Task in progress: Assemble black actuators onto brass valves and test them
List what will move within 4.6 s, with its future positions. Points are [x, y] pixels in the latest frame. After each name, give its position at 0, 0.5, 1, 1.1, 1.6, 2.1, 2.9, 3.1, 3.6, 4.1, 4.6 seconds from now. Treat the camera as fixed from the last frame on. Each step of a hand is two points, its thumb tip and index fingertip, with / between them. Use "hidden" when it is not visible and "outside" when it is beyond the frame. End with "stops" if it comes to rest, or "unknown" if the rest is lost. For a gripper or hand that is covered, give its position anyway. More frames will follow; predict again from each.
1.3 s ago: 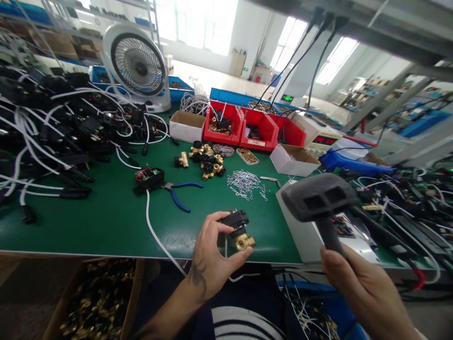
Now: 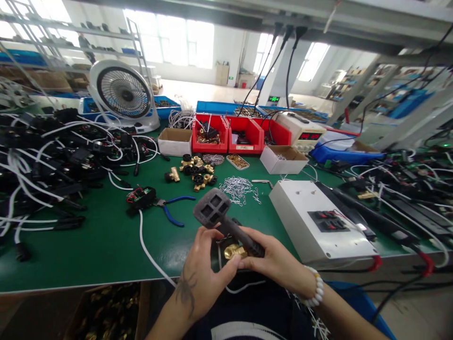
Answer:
dark gray mallet: [226, 222] [221, 229] [275, 228] [272, 240] [230, 231] [283, 224] [304, 229] [272, 239] [259, 246] [247, 188] [258, 192]
black actuator with brass valve assembly: [230, 243] [227, 244] [232, 243] [234, 245] [234, 250] [234, 246] [232, 244] [231, 246] [232, 250] [225, 239] [269, 247]
left hand: [230, 253]/[223, 237] [229, 255]/[222, 244] [236, 258]/[227, 246] [237, 257]/[229, 244] [237, 263]/[228, 244] [239, 262]/[226, 251] [238, 260]/[224, 250] [238, 260]/[224, 250] [238, 259]/[225, 250] [231, 256]/[218, 241] [277, 281]/[275, 252]
right hand: [234, 265]/[225, 230] [232, 267]/[224, 245] [286, 256]/[281, 261] [279, 267]/[271, 254] [238, 271]/[228, 243] [286, 244]/[273, 257] [300, 254]/[305, 283] [290, 256]/[304, 283] [284, 257]/[298, 283] [256, 209]/[251, 196] [277, 239]/[252, 218]

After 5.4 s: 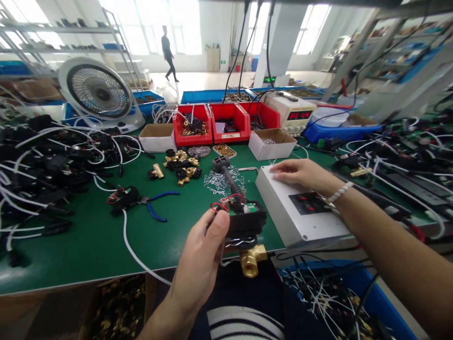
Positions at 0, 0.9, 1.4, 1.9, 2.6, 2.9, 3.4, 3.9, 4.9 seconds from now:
black actuator with brass valve assembly: [244, 232] [247, 239] [245, 239] [249, 247] [250, 246] [250, 236] [249, 234] [247, 232] [236, 242]
left hand: [227, 207]/[239, 209] [222, 216]/[241, 213] [244, 231]/[237, 209] [269, 249]/[245, 216] [276, 258]/[245, 217] [232, 219]/[249, 218] [233, 220]/[247, 217] [227, 219]/[249, 215] [210, 214]/[254, 228]
right hand: [270, 174]/[270, 172] [272, 169]/[273, 173] [272, 168]/[273, 172] [273, 168]/[272, 173] [272, 163]/[281, 176] [271, 163]/[281, 176] [272, 164]/[280, 176] [274, 154]/[280, 176] [274, 165]/[276, 174]

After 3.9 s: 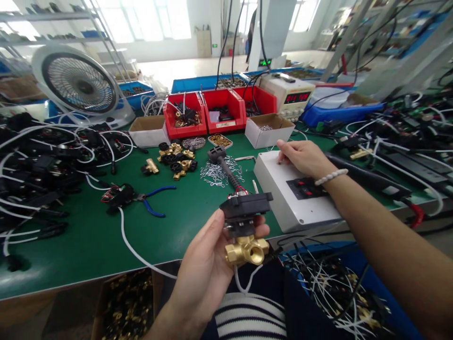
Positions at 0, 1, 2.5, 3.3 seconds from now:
black actuator with brass valve assembly: [245, 221] [234, 232] [234, 225] [215, 239]
left hand: [224, 210]/[246, 204] [206, 205]/[252, 217] [209, 206]/[241, 207] [216, 211]/[240, 217]
right hand: [272, 139]/[279, 162] [272, 151]/[275, 160] [272, 156]/[274, 160] [263, 160]/[272, 160]

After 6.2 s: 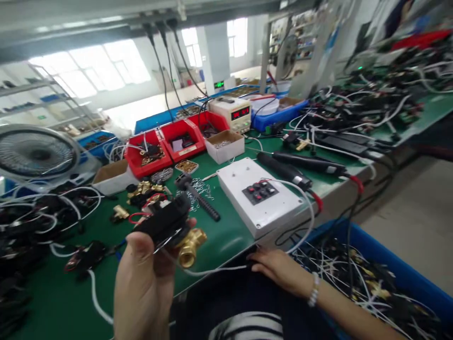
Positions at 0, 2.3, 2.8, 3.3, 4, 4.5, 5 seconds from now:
black actuator with white cable: [86, 259] [86, 259] [86, 259] [77, 265] [50, 283] [54, 280] [97, 261]
white test cable with black connector: [306, 236] [279, 232] [280, 237] [295, 255] [280, 232] [280, 248] [276, 232]
right hand: [249, 266]/[244, 259] [400, 279]/[398, 283] [253, 262]/[251, 262] [246, 280]/[251, 276] [208, 262]/[208, 261] [215, 296]/[225, 321] [228, 160]/[229, 163]

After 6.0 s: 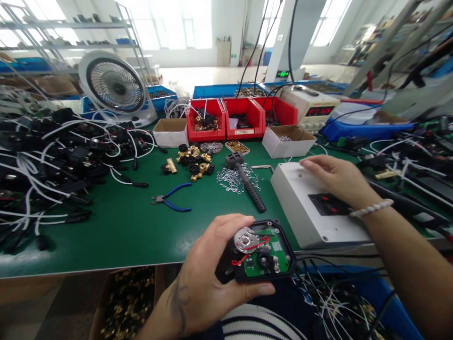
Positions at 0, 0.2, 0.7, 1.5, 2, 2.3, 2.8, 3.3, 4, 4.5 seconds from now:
black actuator with white cable: [256, 252] [256, 251] [244, 241] [232, 218] [232, 218] [232, 218] [232, 218] [232, 218] [230, 216] [232, 207]
brass valve with black collar: [169, 167] [169, 167] [169, 167] [209, 194] [265, 249] [264, 249] [265, 256] [269, 259] [285, 254] [258, 258]
left hand: [271, 290]/[253, 222] [272, 295]/[252, 221] [240, 221]/[240, 230] [221, 193]/[211, 190] [295, 262]/[261, 232] [293, 261]/[262, 235] [278, 251]/[268, 243] [243, 232]/[266, 244] [235, 221]/[227, 202] [212, 198]/[225, 182]
right hand: [308, 162]/[305, 164] [343, 183]/[338, 149] [241, 256]/[239, 216] [244, 242]/[254, 205] [269, 250]/[256, 242] [272, 258]/[257, 237] [258, 268]/[264, 241] [260, 268]/[269, 242] [281, 267]/[276, 234] [271, 265]/[253, 239]

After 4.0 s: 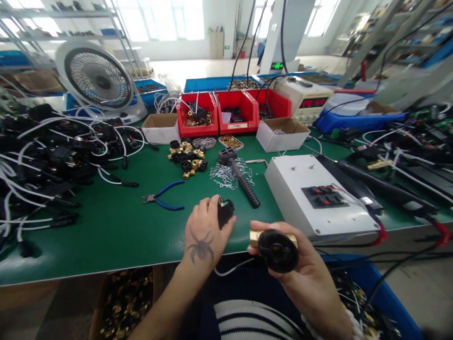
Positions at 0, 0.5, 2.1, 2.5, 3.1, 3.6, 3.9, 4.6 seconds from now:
black actuator with white cable: [224, 212] [221, 202] [246, 209] [244, 215] [213, 208] [213, 211] [214, 214] [210, 214]
brass valve with black collar: [275, 248] [245, 255] [253, 248] [247, 250] [217, 225] [215, 227] [216, 232] [210, 226]
small metal retaining pin: hidden hidden hidden hidden hidden [229, 177] [231, 183] [225, 194]
left hand: [228, 216]/[220, 197] [199, 194]/[215, 177] [262, 250]/[231, 199] [258, 254]/[234, 210] [226, 230]/[206, 205] [224, 232]/[207, 204] [222, 235]/[207, 205] [216, 228]/[205, 205]
right hand: [271, 262]/[267, 228] [261, 261]/[244, 234] [308, 219]/[262, 197] unknown

